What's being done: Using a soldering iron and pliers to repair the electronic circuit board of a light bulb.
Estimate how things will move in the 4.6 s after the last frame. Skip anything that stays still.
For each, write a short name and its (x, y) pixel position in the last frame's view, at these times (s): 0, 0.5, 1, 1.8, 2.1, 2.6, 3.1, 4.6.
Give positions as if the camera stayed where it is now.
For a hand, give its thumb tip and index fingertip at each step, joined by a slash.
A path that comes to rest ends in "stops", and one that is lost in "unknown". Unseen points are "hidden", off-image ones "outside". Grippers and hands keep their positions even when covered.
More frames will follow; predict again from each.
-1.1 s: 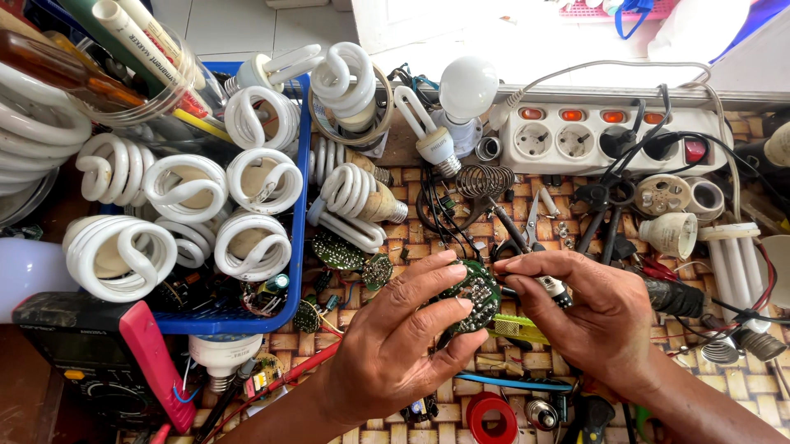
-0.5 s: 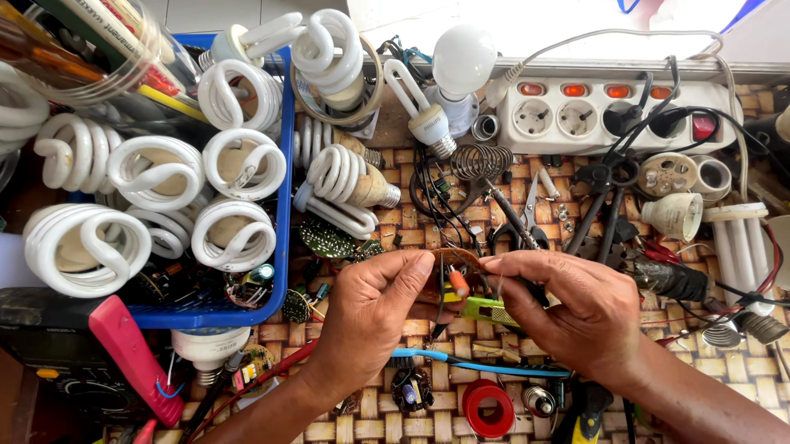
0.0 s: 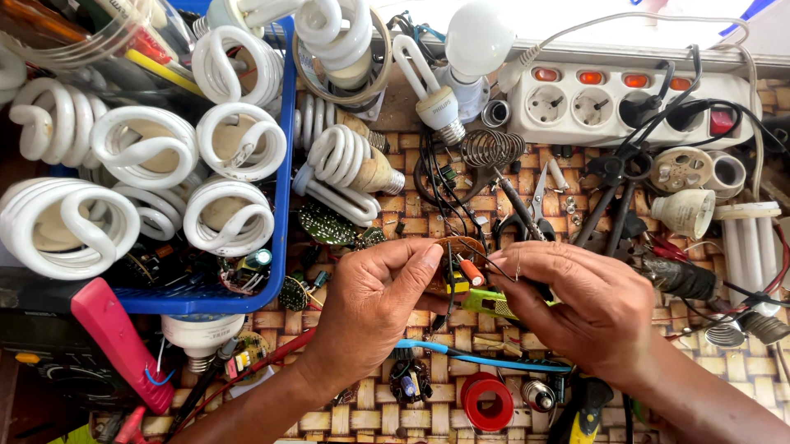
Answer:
small round circuit board with wires: (460, 264) (462, 266) (460, 269) (464, 271) (466, 273) (469, 273) (474, 283) (454, 301)
left hand: (436, 253)/(460, 261) (441, 258)/(465, 255) (443, 260)/(467, 256) (446, 263)/(465, 268) (447, 266)/(464, 266) (450, 266)/(468, 272) (458, 280)/(470, 272) (447, 251)/(456, 286)
right hand: (493, 285)/(499, 270) (492, 276)/(499, 265) (493, 280)/(500, 266) (496, 284)/(499, 272) (497, 282)/(498, 269) (498, 289)/(498, 276) (499, 284)/(494, 281) (502, 322)/(493, 298)

